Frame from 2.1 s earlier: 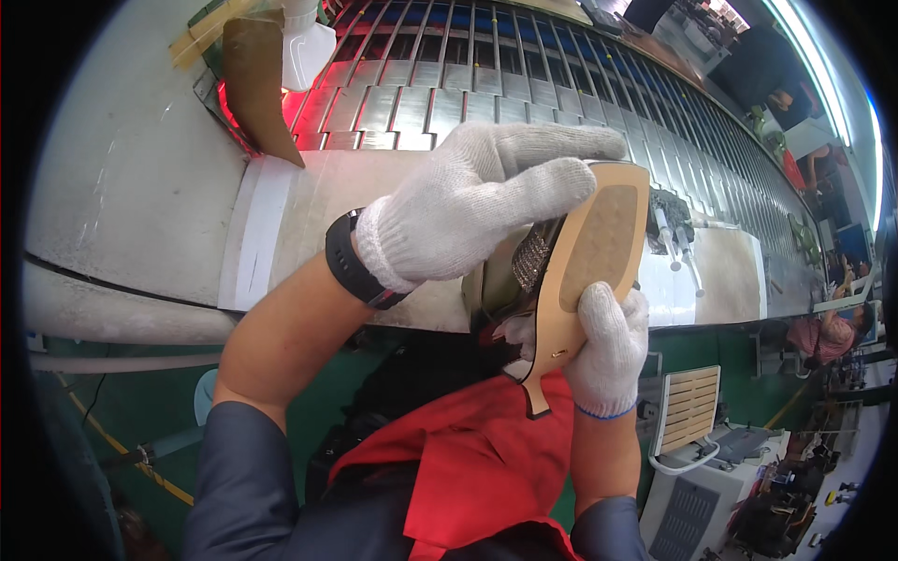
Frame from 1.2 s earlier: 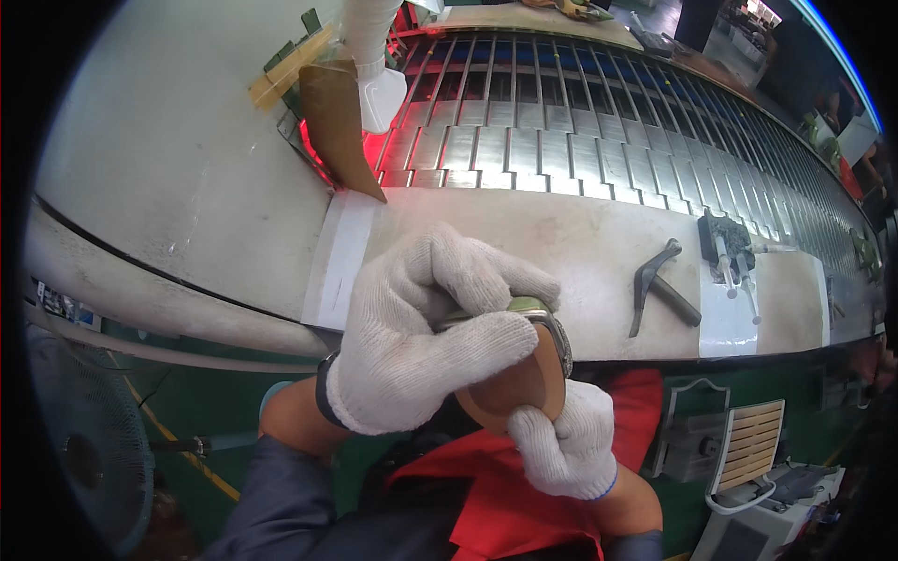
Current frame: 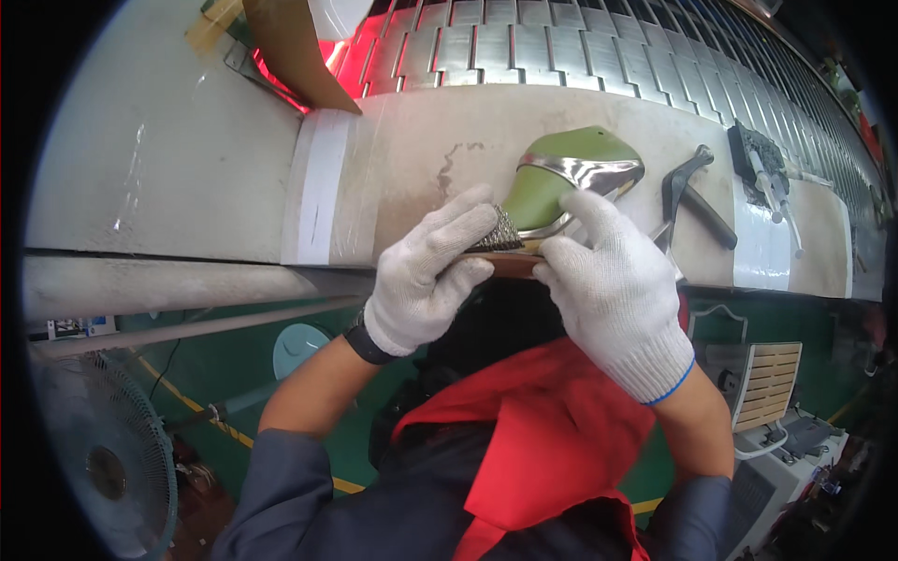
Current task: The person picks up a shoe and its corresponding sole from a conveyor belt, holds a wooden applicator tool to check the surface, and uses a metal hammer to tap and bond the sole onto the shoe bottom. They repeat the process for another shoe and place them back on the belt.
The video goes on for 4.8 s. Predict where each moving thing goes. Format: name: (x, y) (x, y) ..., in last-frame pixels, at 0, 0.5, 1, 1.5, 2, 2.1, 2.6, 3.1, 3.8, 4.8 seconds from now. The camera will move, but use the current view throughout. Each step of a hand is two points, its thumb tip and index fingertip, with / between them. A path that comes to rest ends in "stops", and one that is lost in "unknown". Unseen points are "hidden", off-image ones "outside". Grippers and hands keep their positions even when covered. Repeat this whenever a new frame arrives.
silver sandal on green last: (554, 189) (553, 192) (569, 191) (551, 229) (536, 215) (537, 213) (533, 225) (528, 237) (569, 245) (565, 249)
tan sole with silver heel: (516, 264) (521, 263) (550, 257) (584, 260) (562, 249) (562, 247) (558, 251) (560, 249) (612, 248) (609, 254)
left hand: (485, 257)/(487, 208) (498, 251)/(517, 213) (577, 188)/(573, 149) (606, 179)/(626, 139) (518, 88)/(601, 152) (522, 90)/(603, 155) (558, 113)/(600, 160) (573, 101)/(588, 126) (633, 145)/(643, 129) (623, 187)/(634, 126)
right hand: (546, 268)/(564, 255) (545, 264)/(559, 250) (624, 253)/(630, 234) (614, 257)/(643, 181) (582, 242)/(582, 174) (582, 238)/(581, 171) (586, 224)/(574, 168) (630, 179)/(618, 191) (617, 165)/(637, 142) (617, 212)/(621, 213)

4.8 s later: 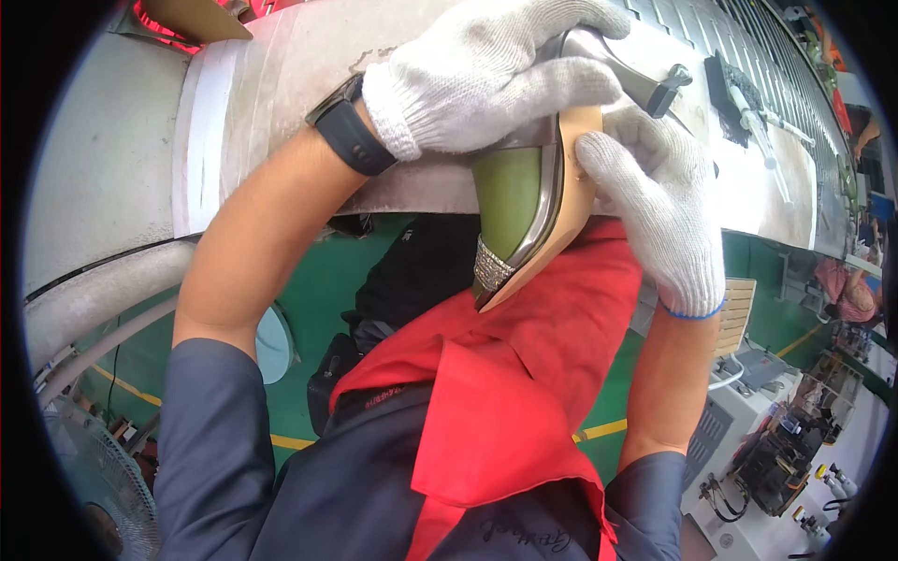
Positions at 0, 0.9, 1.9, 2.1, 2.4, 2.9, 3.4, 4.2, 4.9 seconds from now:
silver sandal on green last: (516, 175) (458, 102) (495, 128) (491, 126) (494, 136) (525, 109) (542, 105) (567, 115) (584, 113)
tan sole with silver heel: (575, 182) (517, 106) (499, 179) (505, 173) (518, 183) (532, 162) (568, 145) (585, 130) (594, 141)
metal cobbler's hammer: (676, 81) (676, 81) (676, 81) (676, 81) (676, 81) (676, 81) (660, 118) (690, 133) (715, 73)
left hand: (601, 97)/(618, 26) (442, 154)/(375, 53) (484, 225)/(465, 129) (489, 228)/(466, 131) (497, 226)/(483, 147) (507, 205)/(499, 82) (515, 157)/(525, 60) (539, 155)/(596, 51) (544, 164)/(597, 56)
right hand: (587, 129)/(586, 131) (539, 120)/(552, 64) (506, 191)/(508, 100) (502, 190)/(509, 101) (504, 197)/(514, 108) (605, 127)/(632, 63) (671, 141)/(665, 96) (681, 145)/(650, 117) (691, 111)/(674, 83)

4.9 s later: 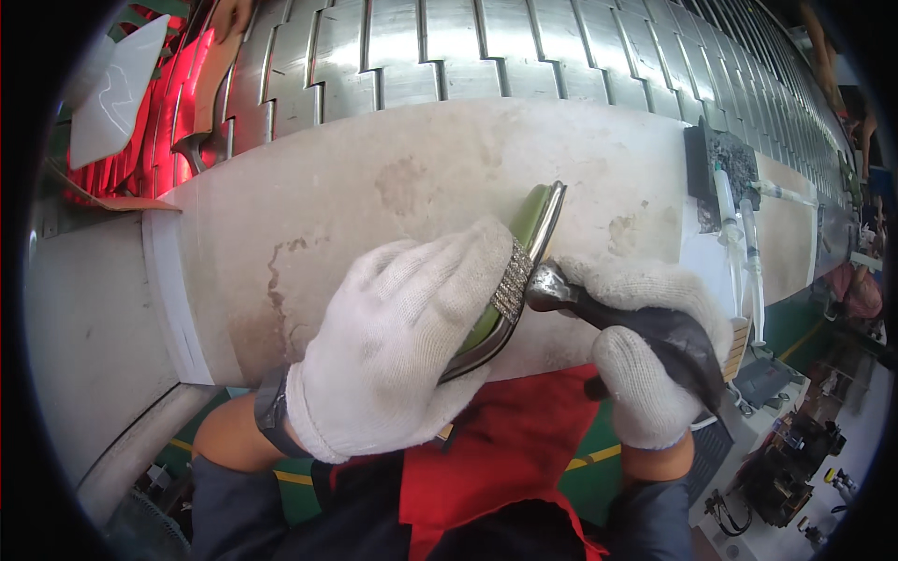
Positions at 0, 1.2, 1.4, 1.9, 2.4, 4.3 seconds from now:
silver sandal on green last: (491, 309) (488, 309) (482, 313) (446, 321) (462, 309) (526, 449)
tan sole with silver heel: (498, 348) (490, 343) (480, 351) (465, 351) (459, 363) (588, 454)
metal cobbler's hammer: (634, 325) (601, 416) (553, 438) (529, 455) (492, 465) (671, 430)
left hand: (457, 354)/(502, 240) (480, 344)/(504, 234) (472, 340)/(505, 229) (439, 348)/(460, 249) (438, 326)/(462, 249) (566, 474)/(752, 331)
right hand: (606, 333)/(601, 272) (543, 389)/(550, 346) (507, 409)/(532, 378) (481, 422)/(494, 398) (453, 432)/(453, 407) (665, 401)/(676, 313)

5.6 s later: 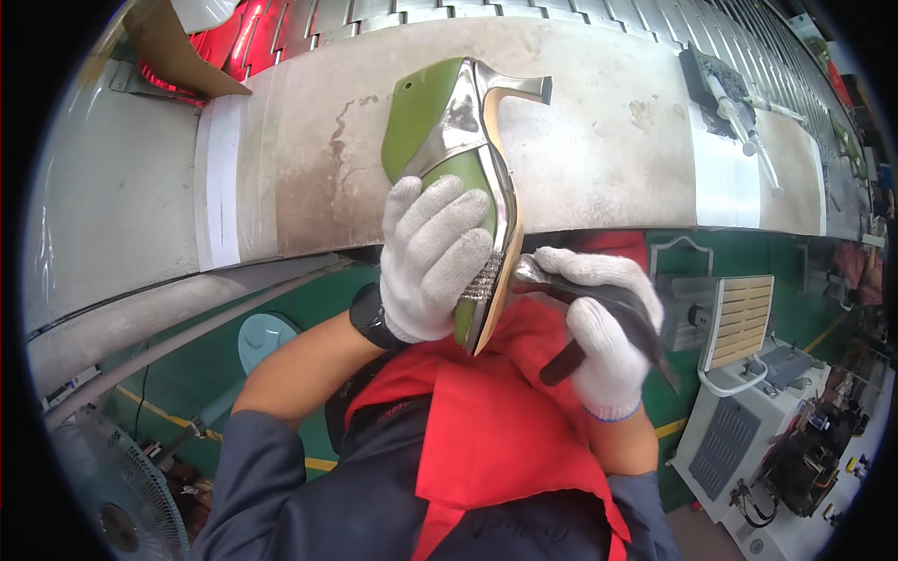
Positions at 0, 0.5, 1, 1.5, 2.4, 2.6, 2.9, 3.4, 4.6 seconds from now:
silver sandal on green last: (456, 171) (439, 163) (437, 168) (450, 164) (446, 162) (449, 166) (444, 156) (451, 161) (446, 152)
tan sole with silver heel: (515, 210) (508, 185) (513, 187) (516, 185) (508, 177) (516, 196) (507, 182) (512, 178) (513, 170)
metal cobbler's hammer: (600, 302) (601, 303) (554, 435) (605, 312) (593, 174) (575, 146) (604, 149) (586, 153) (603, 174)
left hand: (510, 270)/(483, 231) (488, 261)/(486, 241) (493, 261)/(493, 242) (493, 267)/(486, 260) (495, 273)/(479, 281) (503, 267)/(493, 274) (495, 254)/(486, 261) (504, 262)/(495, 274) (504, 249)/(506, 255)
right hand: (579, 300)/(573, 257) (552, 313)/(538, 254) (495, 404)/(487, 382) (551, 332)/(563, 270) (563, 210)/(541, 161) (535, 155)/(521, 122) (624, 109)/(579, 129) (567, 144)/(572, 147) (588, 149)/(578, 159)

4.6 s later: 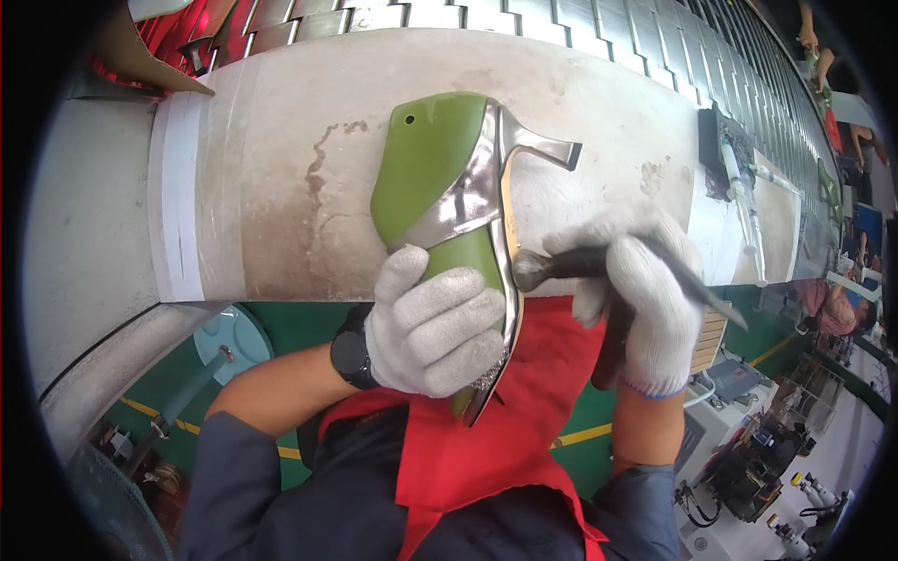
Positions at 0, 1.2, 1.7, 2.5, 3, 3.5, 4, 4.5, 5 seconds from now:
silver sandal on green last: (449, 231) (333, 186) (403, 345) (445, 301) outside outside stops
tan sole with silver heel: (511, 231) (363, 251) hidden hidden hidden hidden hidden hidden hidden
metal cobbler's hammer: (610, 266) (631, 179) (644, 190) stops
tan sole with silver heel: hidden (192, 6) (192, 6) (192, 6) (192, 6) outside (565, 7) outside outside
left hand: (491, 312)/(497, 334) (284, 331)/(260, 198) (250, 316)/(387, 147) (391, 239)/(407, 145) (379, 61)/outside outside outside unknown
right hand: (605, 246)/(588, 242) (629, 258)/(654, 209) (473, 422)/(519, 345) (491, 418)/(546, 314) outside (574, 64)/(589, 41) (538, 50)/(564, 10) (529, 90)/(545, 38) (556, 46)/outside

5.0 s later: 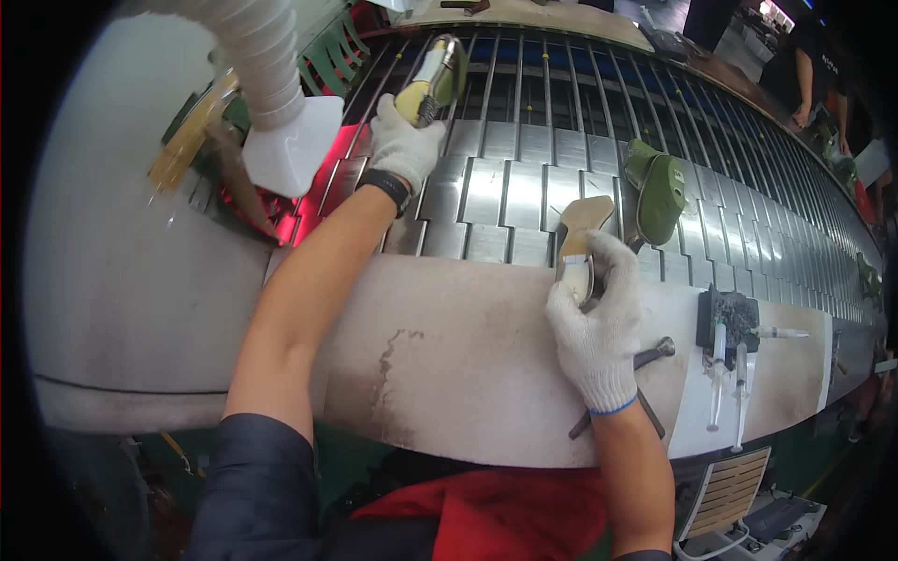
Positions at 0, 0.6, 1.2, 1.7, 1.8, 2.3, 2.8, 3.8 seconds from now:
silver sandal on green last: (432, 81) (384, 391) (331, 336) (296, 390) (311, 420) outside outside outside
tan sole with silver heel: (579, 241) (497, 403) (501, 382) (497, 492) (488, 509) outside outside outside
left hand: (438, 123)/(385, 93) (327, 424)/(307, 365) (255, 244)/(305, 196) (222, 317)/(283, 244) (234, 333)/(304, 255) (406, 541)/(484, 465) outside/(477, 535) outside/(517, 558)
right hand: (570, 281)/(594, 234) (514, 390)/(511, 407) (539, 373)/(537, 410) (549, 537)/(539, 518) (529, 522)/(513, 500) (435, 549)/(431, 542) (427, 558)/(417, 543) outside/(434, 550)

